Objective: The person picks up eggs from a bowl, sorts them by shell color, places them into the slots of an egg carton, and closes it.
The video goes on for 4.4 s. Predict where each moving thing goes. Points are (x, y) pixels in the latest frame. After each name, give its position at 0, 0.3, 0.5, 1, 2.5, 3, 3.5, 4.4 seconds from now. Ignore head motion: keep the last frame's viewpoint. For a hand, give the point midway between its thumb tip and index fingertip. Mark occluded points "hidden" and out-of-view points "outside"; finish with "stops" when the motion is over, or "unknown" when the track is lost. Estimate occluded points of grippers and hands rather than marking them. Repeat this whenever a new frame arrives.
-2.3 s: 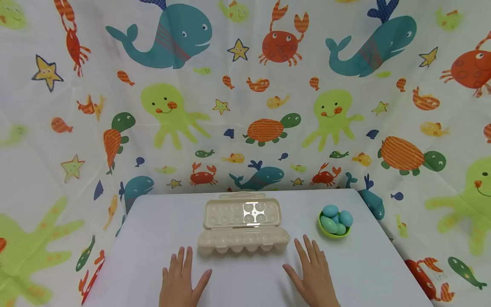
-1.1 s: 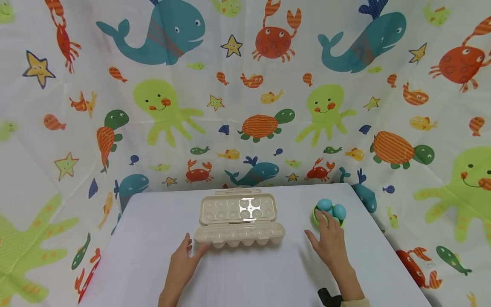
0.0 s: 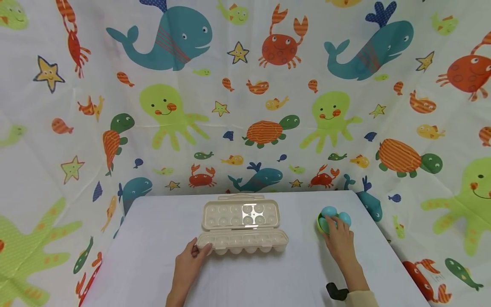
green egg: (324, 224) (324, 224) (324, 224) (323, 224) (315, 221) (294, 214) (245, 215) (210, 230)
left hand: (197, 242) (197, 242) (198, 243) (198, 249) (199, 250) stops
right hand: (321, 227) (323, 228) (323, 228) (322, 227) (315, 222) (291, 213) (240, 217) (205, 232)

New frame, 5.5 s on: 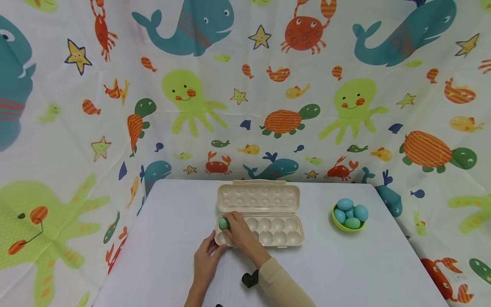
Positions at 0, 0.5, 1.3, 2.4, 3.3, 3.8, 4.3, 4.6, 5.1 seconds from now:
right hand: (219, 225) (222, 223) (258, 219) (321, 210) (356, 208) (357, 212) (357, 211) (358, 211) (356, 206)

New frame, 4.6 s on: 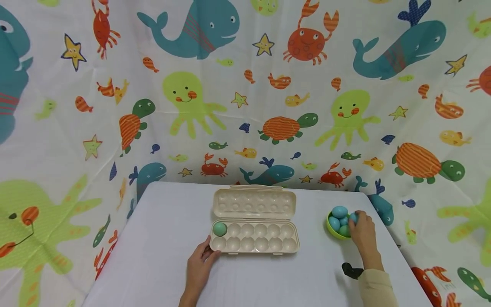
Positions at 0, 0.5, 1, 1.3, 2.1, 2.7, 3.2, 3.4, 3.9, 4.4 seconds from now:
blue egg: (354, 218) (351, 214) (336, 211) (321, 213) (259, 222) (229, 233) (219, 238) (218, 240) stops
right hand: (352, 218) (350, 213) (334, 209) (317, 211) (253, 222) (223, 234) (213, 239) (213, 240) stops

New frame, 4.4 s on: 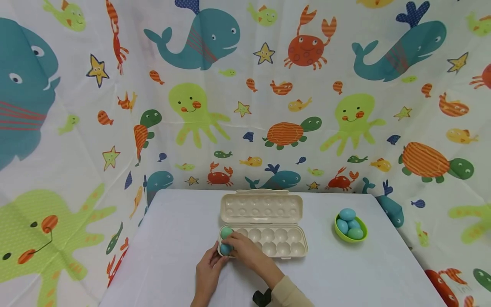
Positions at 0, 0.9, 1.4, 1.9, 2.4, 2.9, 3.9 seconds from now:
right hand: (220, 249) (225, 246) (236, 239) (255, 229) (277, 221) (302, 213) (340, 213)

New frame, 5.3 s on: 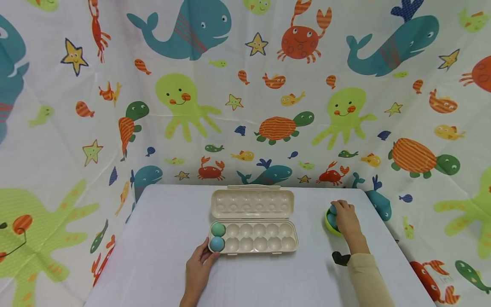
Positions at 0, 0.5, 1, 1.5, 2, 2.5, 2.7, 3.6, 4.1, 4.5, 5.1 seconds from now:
blue egg: (333, 210) (334, 206) (325, 203) (313, 204) (293, 210) (269, 218) (258, 225) (233, 244) stops
right hand: (332, 209) (332, 207) (322, 204) (309, 205) (288, 210) (264, 219) (253, 226) (228, 243) (228, 246) (228, 245) (231, 241)

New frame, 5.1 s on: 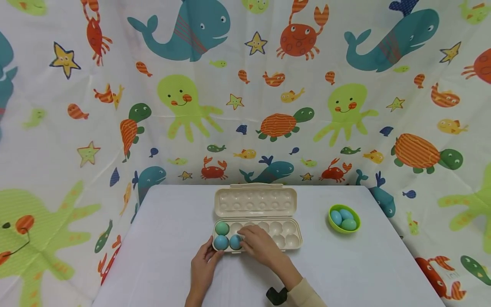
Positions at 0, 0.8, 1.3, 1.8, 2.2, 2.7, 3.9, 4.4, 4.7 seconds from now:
right hand: (234, 239) (249, 230) (266, 225) (288, 217) (308, 212) (328, 210) (332, 216) stops

